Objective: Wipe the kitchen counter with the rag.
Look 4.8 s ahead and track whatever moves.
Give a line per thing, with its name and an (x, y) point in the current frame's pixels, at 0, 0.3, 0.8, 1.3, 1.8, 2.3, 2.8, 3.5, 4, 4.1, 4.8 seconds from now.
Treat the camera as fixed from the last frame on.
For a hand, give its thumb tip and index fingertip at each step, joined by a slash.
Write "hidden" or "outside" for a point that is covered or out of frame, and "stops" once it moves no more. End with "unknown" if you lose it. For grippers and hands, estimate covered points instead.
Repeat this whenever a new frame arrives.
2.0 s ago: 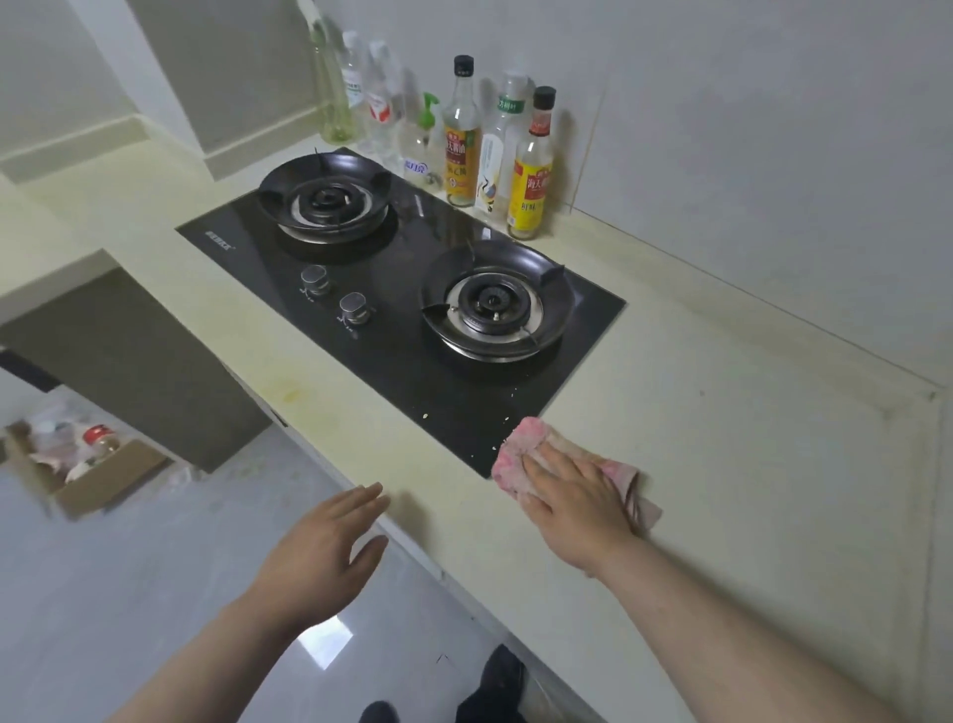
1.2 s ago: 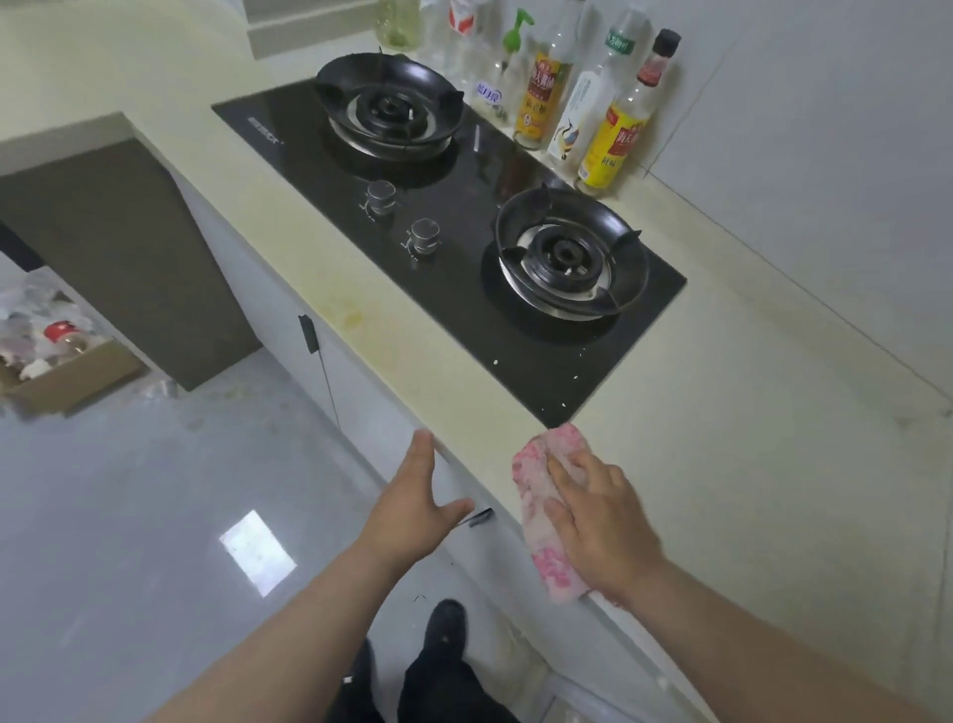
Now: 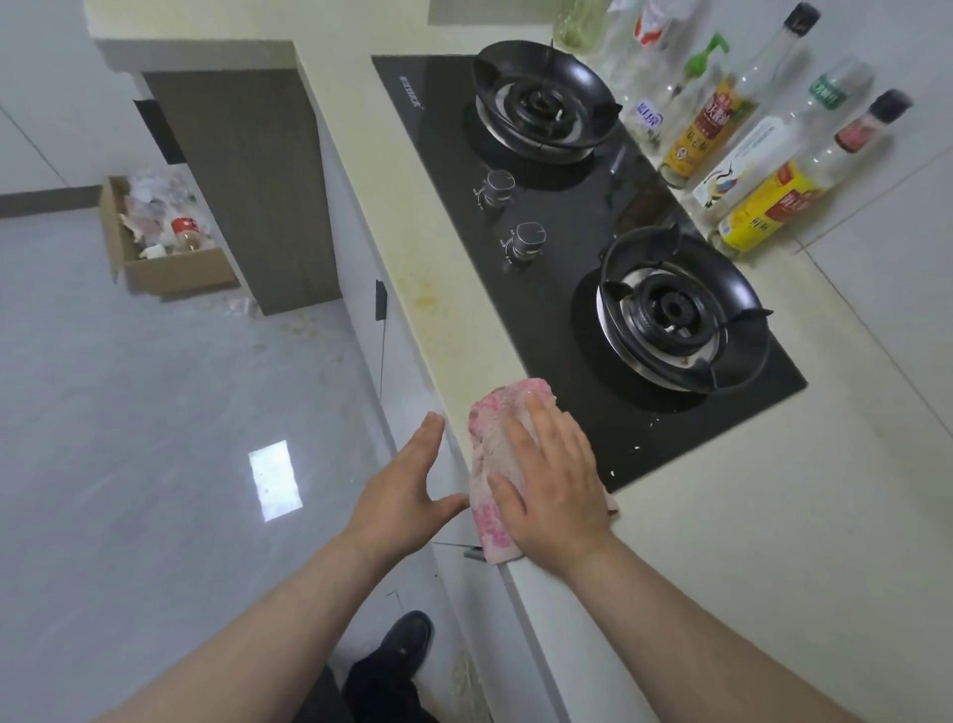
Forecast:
pink and white rag: (521, 465) (516, 467) (504, 425) (482, 387) (463, 338) (445, 299) (419, 243) (387, 177) (372, 148) (369, 141) (351, 105)
left hand: (477, 491)/(436, 403) (489, 490)/(431, 393) (476, 462)/(420, 371) (440, 378)/(404, 285) (415, 349)/(397, 295) (404, 317)/(380, 246) (392, 263)/(358, 226) (367, 186)/(346, 214) (353, 169)/(326, 174) (351, 166)/(327, 170) (334, 130)/(312, 137)
right hand: (494, 473)/(507, 414) (486, 472)/(508, 411) (464, 420)/(500, 360) (446, 377)/(482, 323) (431, 328)/(462, 288) (414, 288)/(445, 254) (394, 222)/(421, 205) (369, 150)/(392, 143) (356, 124)/(378, 115) (352, 117)/(375, 109) (341, 68)/(359, 72)

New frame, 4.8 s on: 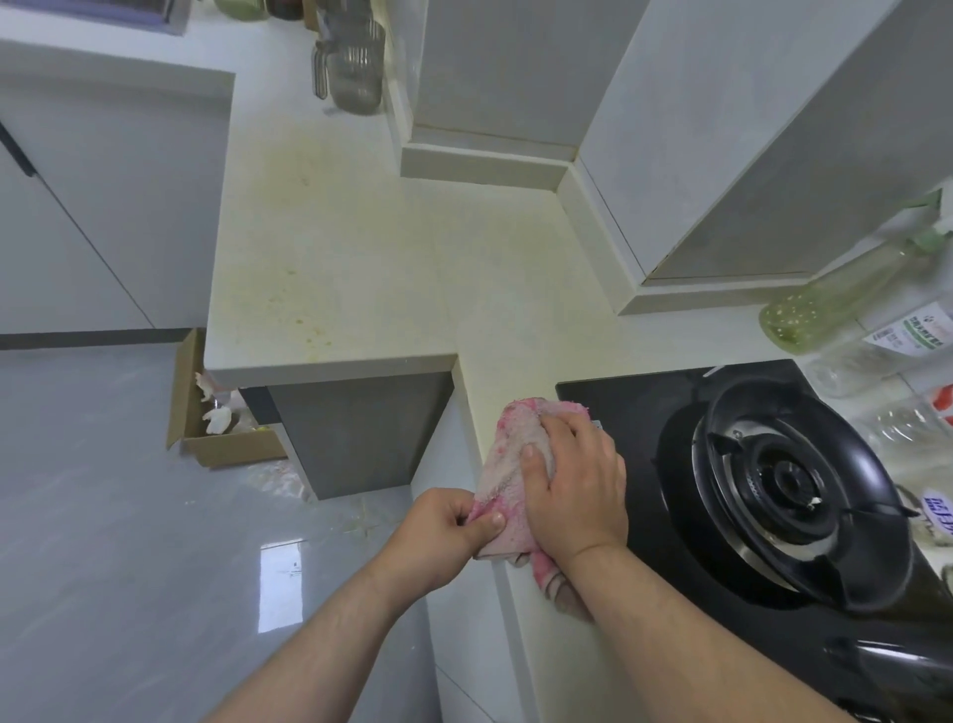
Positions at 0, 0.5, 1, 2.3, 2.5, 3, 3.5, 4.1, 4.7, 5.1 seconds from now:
pink and white rag: (530, 484) (521, 442) (507, 394) (499, 327) (505, 309) (507, 278) (525, 229) (530, 213) (567, 283) (583, 321)
left hand: (499, 514)/(470, 538) (495, 465)/(462, 491) (476, 418)/(447, 438) (474, 338)/(457, 373) (460, 247)/(456, 257) (447, 54)/(423, 14) (445, 62)/(422, 11) (438, 64)/(419, 16) (442, 59)/(421, 21) (781, 135)/(752, 3)
right hand: (531, 446)/(541, 418) (520, 406)/(530, 381) (510, 359)/(521, 343) (499, 300)/(510, 291) (503, 285)/(517, 275) (487, 279)/(528, 262) (512, 224)/(538, 207) (529, 208)/(551, 194) (565, 283)/(590, 262) (581, 322)/(596, 301)

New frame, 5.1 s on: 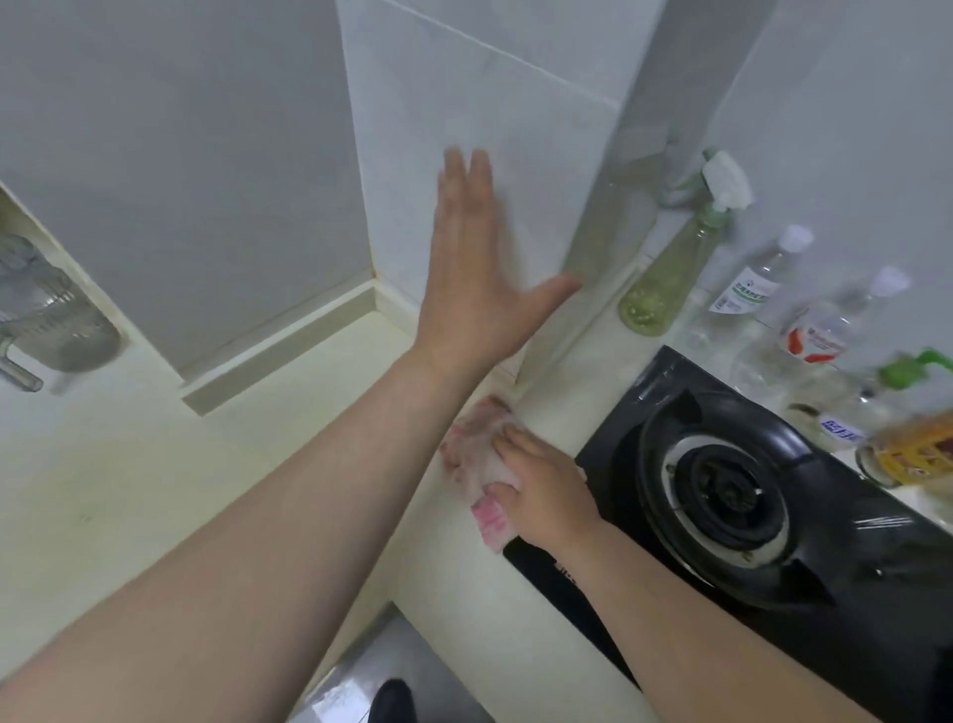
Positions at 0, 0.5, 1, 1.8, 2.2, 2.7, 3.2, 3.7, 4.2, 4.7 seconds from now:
pink and white rag: (491, 470) (531, 457) (484, 521) (399, 420) (299, 427) (261, 543) (228, 497) (274, 462) (372, 582) (361, 631)
left hand: (576, 276)/(471, 156) (582, 250)/(502, 148) (581, 257)/(512, 139) (69, 575)/(59, 517) outside outside outside outside outside outside
right hand: (491, 476)/(490, 435) (550, 455)/(534, 422) (481, 529)/(478, 473) (398, 432)/(398, 389) (275, 439)/(293, 390) (246, 566)/(249, 503) (215, 506)/(218, 458) (285, 470)/(248, 452) (344, 631)/(336, 568) (332, 644)/(294, 605)

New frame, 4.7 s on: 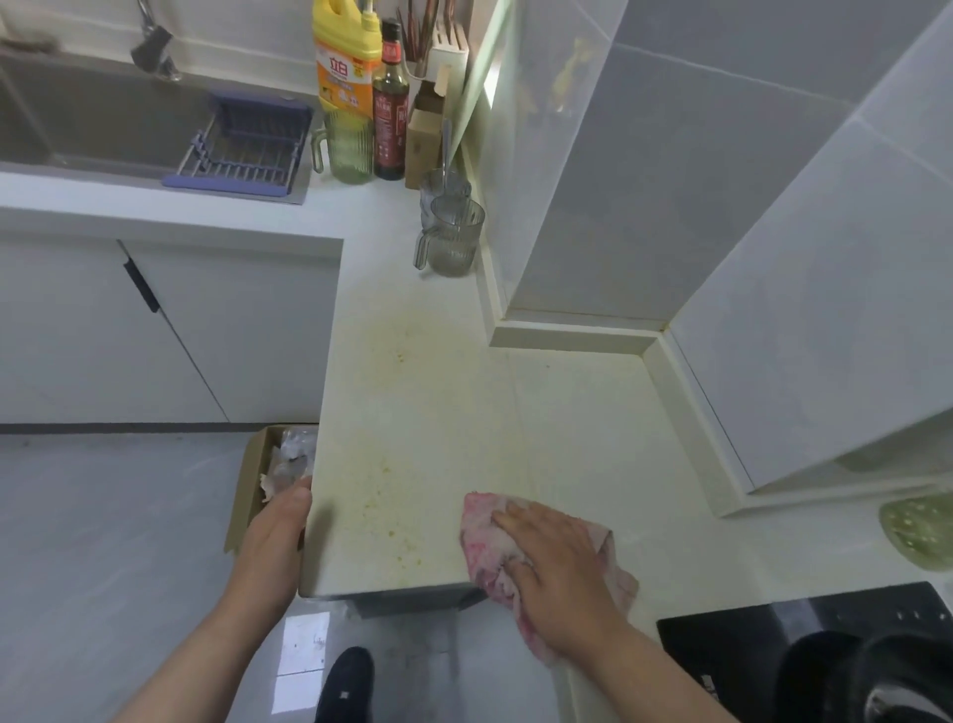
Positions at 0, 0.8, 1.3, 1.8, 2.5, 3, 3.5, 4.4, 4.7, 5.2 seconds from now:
pink and white rag: (529, 564) (466, 368) (462, 474) (465, 562) (409, 431) (395, 410) (382, 542) (369, 449) (376, 386) (395, 321)
left hand: (307, 484)/(349, 476) (300, 476)/(326, 459) (297, 474)/(334, 468) (318, 526)/(333, 471) (310, 551)/(313, 471) (310, 550)/(313, 468) (313, 550)/(317, 477) (308, 559)/(315, 481) (317, 469)/(319, 411) (310, 431)/(324, 390)
right hand: (510, 552)/(488, 506) (466, 362)/(453, 336) (452, 469)/(433, 435) (445, 565)/(423, 516) (396, 425)/(383, 398) (387, 407)/(371, 374) (368, 545)/(345, 496) (349, 447)/(339, 407) (360, 382)/(351, 349) (384, 319)/(375, 295)

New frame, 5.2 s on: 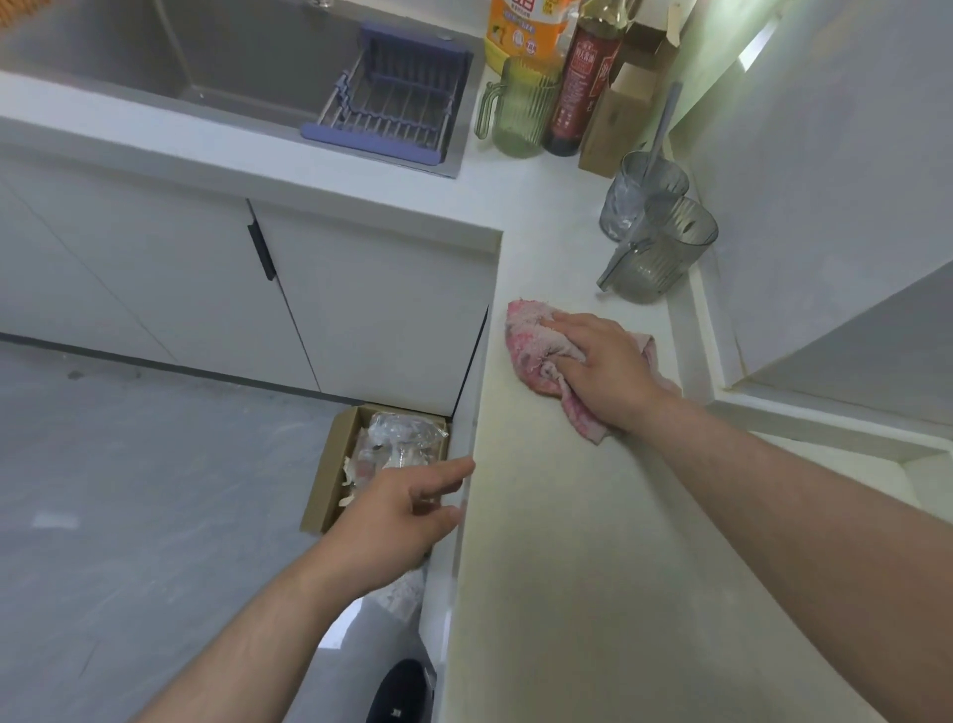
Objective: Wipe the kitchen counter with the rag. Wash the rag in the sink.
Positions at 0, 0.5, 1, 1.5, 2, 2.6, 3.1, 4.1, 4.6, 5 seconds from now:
pink and white rag: (566, 362) (542, 449) (538, 640) outside (610, 719) (629, 471) (592, 374) (593, 396) (544, 533) outside
left hand: (450, 506)/(474, 453) (428, 521)/(467, 476) (422, 651)/(468, 587) outside (400, 713)/(469, 644) (444, 491)/(487, 434) (457, 463)/(498, 408) (453, 461)/(491, 404) (440, 550)/(500, 513) outside/(490, 667)
right hand: (554, 359)/(544, 321) (522, 442)/(510, 394) (506, 631)/(489, 554) outside (587, 696)/(569, 615) (614, 461)/(611, 414) (579, 360)/(580, 323) (588, 388)/(587, 350) (528, 522)/(517, 465) outside

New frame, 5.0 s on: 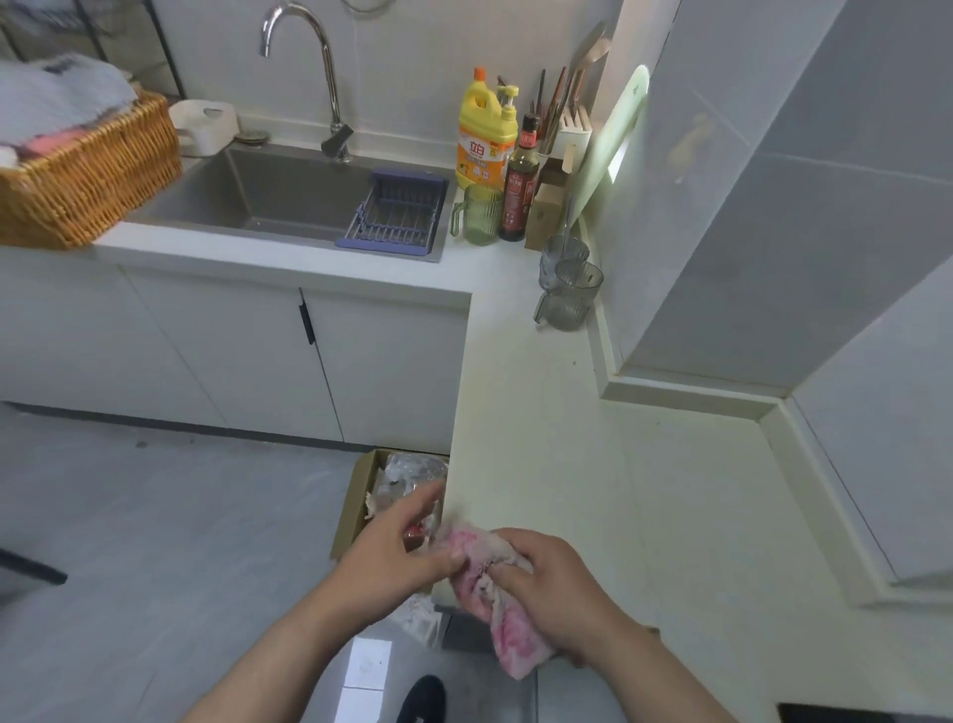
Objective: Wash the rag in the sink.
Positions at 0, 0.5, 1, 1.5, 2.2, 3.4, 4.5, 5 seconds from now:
pink and white rag: (494, 589) outside outside outside outside (150, 115) (271, 116) (276, 114)
left hand: (469, 555)/(455, 484) outside outside outside outside (122, 84)/(150, 86) (253, 91)/(279, 105) (262, 90)/(284, 102)
right hand: (492, 569)/(471, 556) outside outside unknown

